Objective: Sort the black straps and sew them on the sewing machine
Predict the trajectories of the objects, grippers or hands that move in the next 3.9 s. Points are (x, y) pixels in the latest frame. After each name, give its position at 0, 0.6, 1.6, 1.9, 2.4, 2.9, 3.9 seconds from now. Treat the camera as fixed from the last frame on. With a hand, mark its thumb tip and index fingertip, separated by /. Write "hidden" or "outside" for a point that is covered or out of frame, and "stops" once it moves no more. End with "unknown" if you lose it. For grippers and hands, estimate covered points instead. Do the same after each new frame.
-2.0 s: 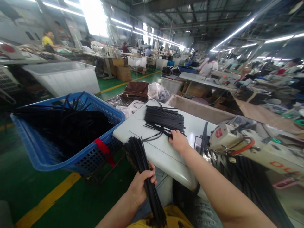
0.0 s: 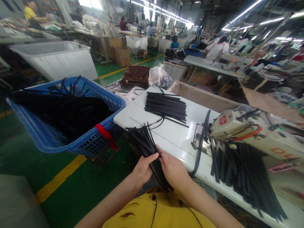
bundle of black straps: (151, 155) (145, 156) (149, 158) (151, 158) (151, 158) (147, 159) (152, 159)
left hand: (158, 155)/(158, 149) (151, 153)/(150, 151) (159, 155)/(156, 152) (161, 156)/(158, 154) (160, 156)/(157, 153) (156, 155)/(154, 152) (160, 156)/(160, 150)
right hand: (161, 159)/(158, 158) (169, 119)/(171, 113) (163, 154)/(164, 156) (161, 162)/(163, 162) (163, 160)/(162, 165) (163, 143)/(164, 148) (165, 158)/(163, 162)

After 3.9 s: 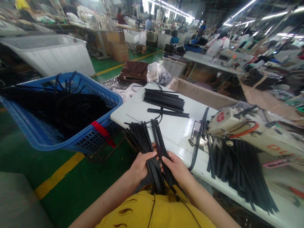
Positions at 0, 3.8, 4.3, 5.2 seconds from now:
left hand: (157, 153)/(158, 147) (182, 158)/(182, 158) (153, 132)/(155, 121) (153, 131)/(156, 121)
right hand: (162, 155)/(160, 158) outside (169, 127)/(170, 107) (165, 109)/(167, 105)

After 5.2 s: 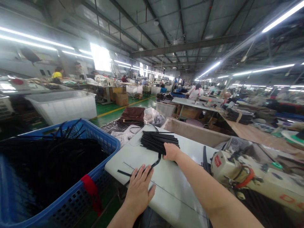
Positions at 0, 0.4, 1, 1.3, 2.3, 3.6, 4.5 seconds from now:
thick bundle of black straps: (158, 142) (159, 143) (165, 159) (175, 166) (170, 207) outside outside
left hand: (152, 183)/(154, 169) (152, 183)/(154, 169) (181, 168)/(175, 157) (183, 173)/(180, 166) (179, 207)/(174, 206) (169, 225)/(168, 222) outside/(166, 220)
right hand: (163, 152)/(164, 147) (164, 152)/(165, 147) (163, 178)/(167, 157) (162, 181)/(169, 162) outside outside outside

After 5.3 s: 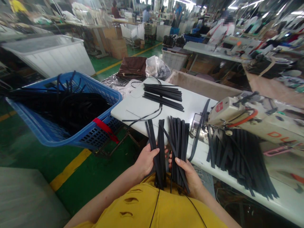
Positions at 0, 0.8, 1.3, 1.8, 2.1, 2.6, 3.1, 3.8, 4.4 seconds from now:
left hand: (164, 149)/(162, 145) (162, 147)/(161, 145) (171, 150)/(166, 145) (169, 149)/(165, 148) (172, 151)/(166, 150) (166, 148)/(166, 149) (166, 148)/(167, 149) (167, 150)/(163, 153) (171, 152)/(167, 151)
right hand: (175, 158)/(172, 155) (173, 157)/(171, 153) (167, 160)/(167, 151) (169, 158)/(169, 149) (170, 159)/(171, 149) (173, 158)/(172, 148) (173, 159)/(172, 151) (173, 161)/(172, 154) (169, 161)/(170, 152)

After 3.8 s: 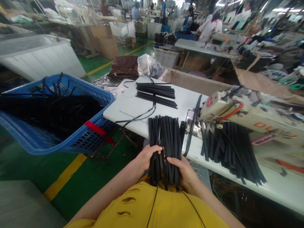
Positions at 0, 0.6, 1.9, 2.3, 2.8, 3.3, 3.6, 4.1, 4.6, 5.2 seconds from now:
left hand: (162, 148)/(159, 151) (166, 149)/(162, 149) (166, 150)/(163, 147) (164, 151)/(162, 148) (164, 151)/(162, 148) (166, 153)/(163, 147) (166, 152)/(164, 148) (166, 153)/(164, 148) (162, 152)/(159, 150) (165, 150)/(161, 151)

